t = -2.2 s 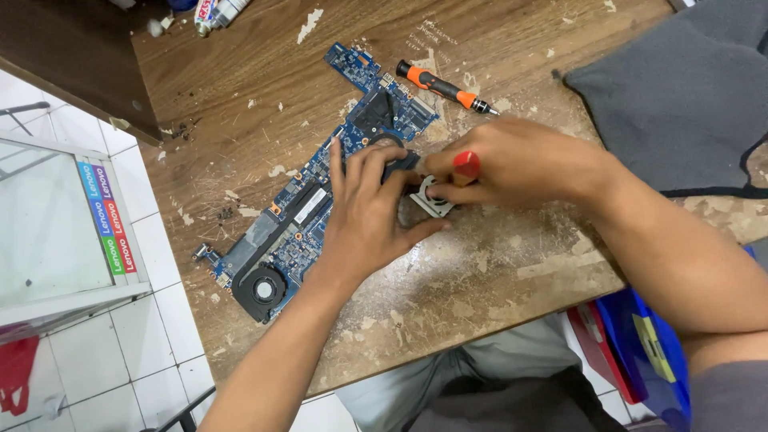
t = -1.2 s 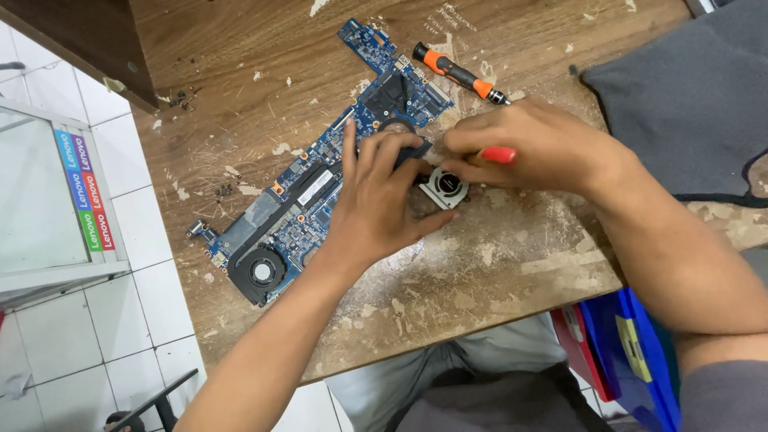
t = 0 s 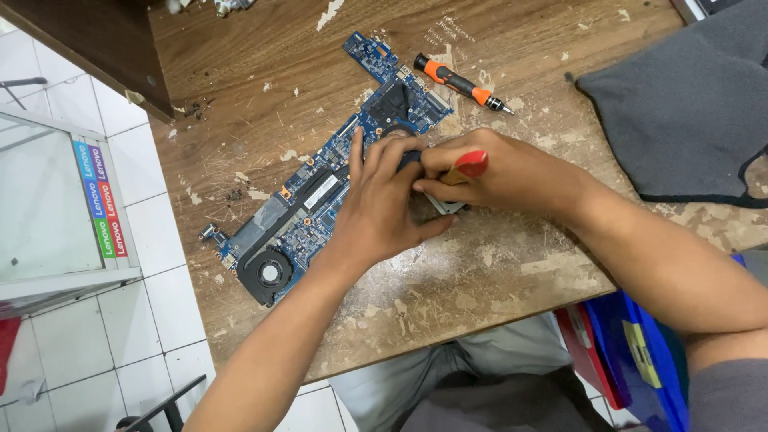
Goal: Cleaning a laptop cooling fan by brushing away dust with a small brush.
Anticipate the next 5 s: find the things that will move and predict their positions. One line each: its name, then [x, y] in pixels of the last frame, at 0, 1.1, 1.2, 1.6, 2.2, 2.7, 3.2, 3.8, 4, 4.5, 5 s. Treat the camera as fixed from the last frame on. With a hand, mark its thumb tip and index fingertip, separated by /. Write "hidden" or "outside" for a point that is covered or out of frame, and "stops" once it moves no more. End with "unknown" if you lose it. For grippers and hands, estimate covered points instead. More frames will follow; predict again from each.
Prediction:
wooden brush with red-tipped handle: [458, 174] [463, 178] [469, 182] [474, 176] [470, 151] [479, 153] [470, 168] [484, 153] [475, 155] [483, 150] [488, 148]
right hand: [430, 194]/[425, 194] [442, 202]/[427, 199] [445, 209]/[436, 209] [451, 200]/[441, 201] [445, 164]/[450, 163] [445, 186]/[460, 179] [443, 214]/[462, 191] [446, 198]/[461, 181] [441, 185]/[463, 172] [447, 201]/[479, 180] [447, 193]/[485, 174]

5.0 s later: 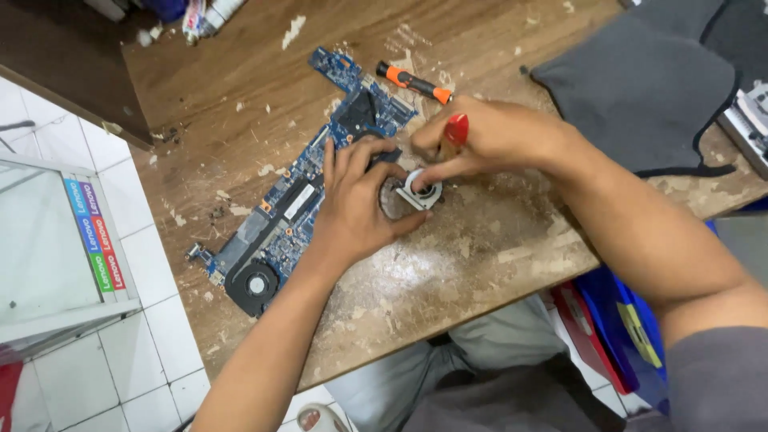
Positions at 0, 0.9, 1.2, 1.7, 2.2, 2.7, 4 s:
wooden brush with red-tipped handle: [450, 143] [453, 152] [454, 146] [434, 153] [428, 170] [427, 169] [450, 147]
right hand: [416, 189]/[450, 167] [423, 190]/[445, 184] [418, 178]/[433, 177] [396, 180]/[431, 167] [394, 199]/[419, 187] [401, 202]/[422, 201] [402, 176]/[437, 164]

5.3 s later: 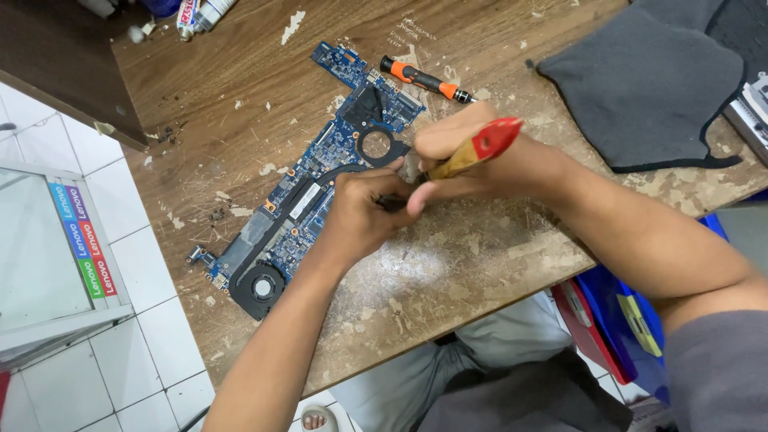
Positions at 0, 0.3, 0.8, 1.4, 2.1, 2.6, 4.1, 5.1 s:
small silver and black cooling fan: [408, 196] [403, 195] [426, 185] [429, 185] [420, 187] [421, 185] [396, 149] [405, 168]
wooden brush with red-tipped handle: [460, 158] [457, 156] [466, 125] [464, 115] [465, 123] [476, 112] [539, 80] [507, 92]
left hand: [432, 204]/[415, 200] [428, 202]/[413, 200] [427, 198]/[411, 205] [426, 199]/[410, 205] [424, 196]/[411, 192] [424, 193]/[413, 191] [398, 161]/[382, 155] [412, 174]/[419, 165]
right hand: [402, 202]/[440, 178] [403, 199]/[440, 174] [406, 163]/[459, 146] [406, 144]/[466, 136] [419, 160]/[459, 150] [423, 154]/[459, 149] [450, 113]/[487, 120] [428, 123]/[442, 138]

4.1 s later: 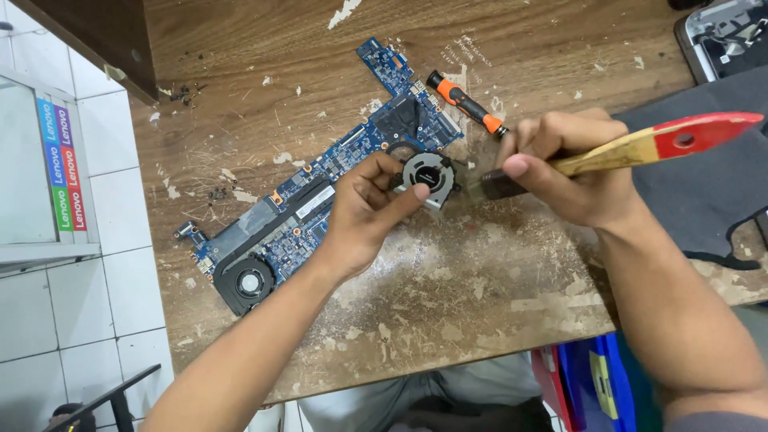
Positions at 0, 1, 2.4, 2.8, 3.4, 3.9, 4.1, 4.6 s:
small silver and black cooling fan: [427, 179] [431, 198] [431, 229] [428, 228] [429, 227] [427, 221] [425, 220] [424, 210]
wooden brush with red-tipped handle: [606, 156] [572, 163] [540, 211] [546, 198] [575, 188] [535, 202] [572, 193] [584, 198]
left hand: [426, 192]/[411, 181] [436, 207]/[445, 199] [455, 246]/[458, 221] [454, 247]/[442, 225] [452, 248]/[445, 224] [454, 244]/[444, 226] [453, 240]/[441, 223] [438, 220]/[433, 215]
right hand: [500, 162]/[536, 179] [478, 173]/[484, 186] [460, 221]/[475, 208] [466, 217]/[475, 205] [474, 192]/[481, 198] [448, 200]/[465, 200] [479, 197]/[484, 200] [495, 196]/[492, 192]

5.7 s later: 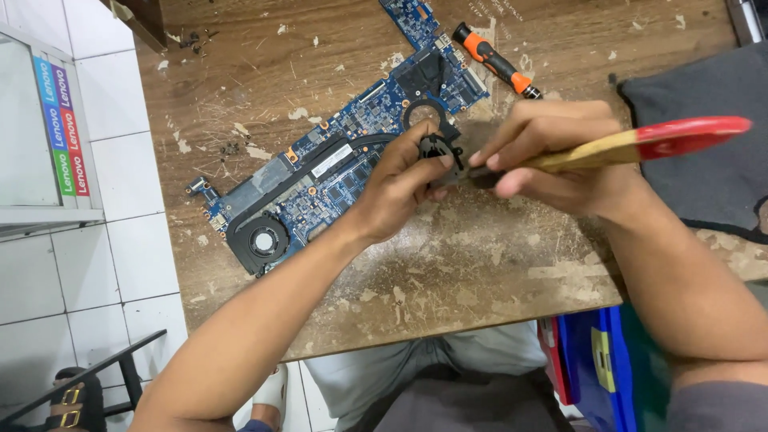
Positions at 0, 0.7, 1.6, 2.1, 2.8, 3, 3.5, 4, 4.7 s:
small silver and black cooling fan: [440, 158] [439, 156] [463, 192] [466, 161] [450, 143] [448, 143] [456, 149] [463, 155] [472, 167]
wooden brush with red-tipped handle: [594, 152] [607, 122] [616, 108] [580, 122] [548, 127] [540, 133] [538, 125] [554, 123] [556, 124]
left hand: [451, 164]/[439, 163] [454, 174]/[446, 162] [438, 191]/[450, 193] [456, 181]/[478, 150] [456, 157]/[446, 106] [462, 169]/[445, 107] [473, 184]/[456, 112] [474, 192]/[464, 120] [477, 201]/[476, 130]
right hand: [484, 185]/[497, 165] [523, 110]/[527, 111] [517, 126]/[531, 147] [482, 144]/[517, 140] [481, 134]/[484, 128] [479, 147]/[483, 133] [478, 158]/[506, 143] [492, 156]/[506, 149] [491, 153]/[506, 146]

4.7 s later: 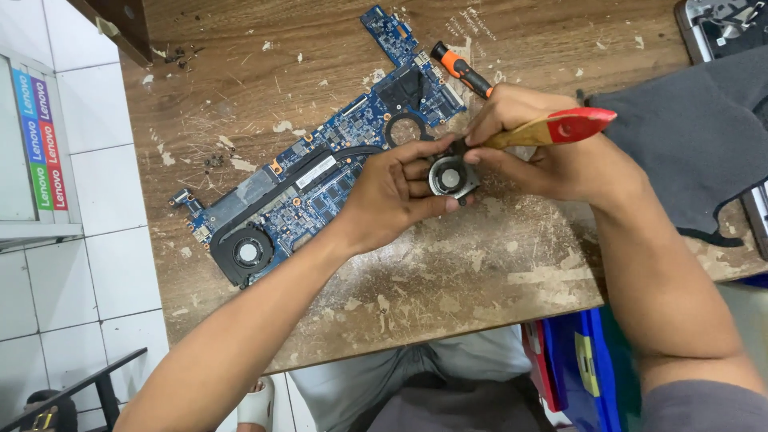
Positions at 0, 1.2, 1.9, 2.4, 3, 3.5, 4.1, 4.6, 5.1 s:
small silver and black cooling fan: [451, 176] [454, 196] [450, 185] [447, 177] [444, 174] [436, 170] [445, 168] stops
wooden brush with red-tipped handle: [526, 136] [503, 171] [486, 185] [492, 150] [499, 153] [483, 173] [503, 184] [487, 191] [517, 172]
left hand: [456, 209]/[454, 142] [460, 219]/[461, 154] [460, 216]/[460, 149] [457, 213]/[450, 141] [457, 209]/[450, 137] [453, 206]/[449, 137] [425, 168]/[445, 133] stops
right hand: [467, 163]/[480, 157] [462, 194]/[451, 187] [464, 201]/[451, 197] [461, 171]/[460, 156] [462, 184]/[462, 173] [441, 189]/[445, 178] [479, 191]/[469, 196] [476, 195]/[457, 202] [497, 182]/[479, 186]

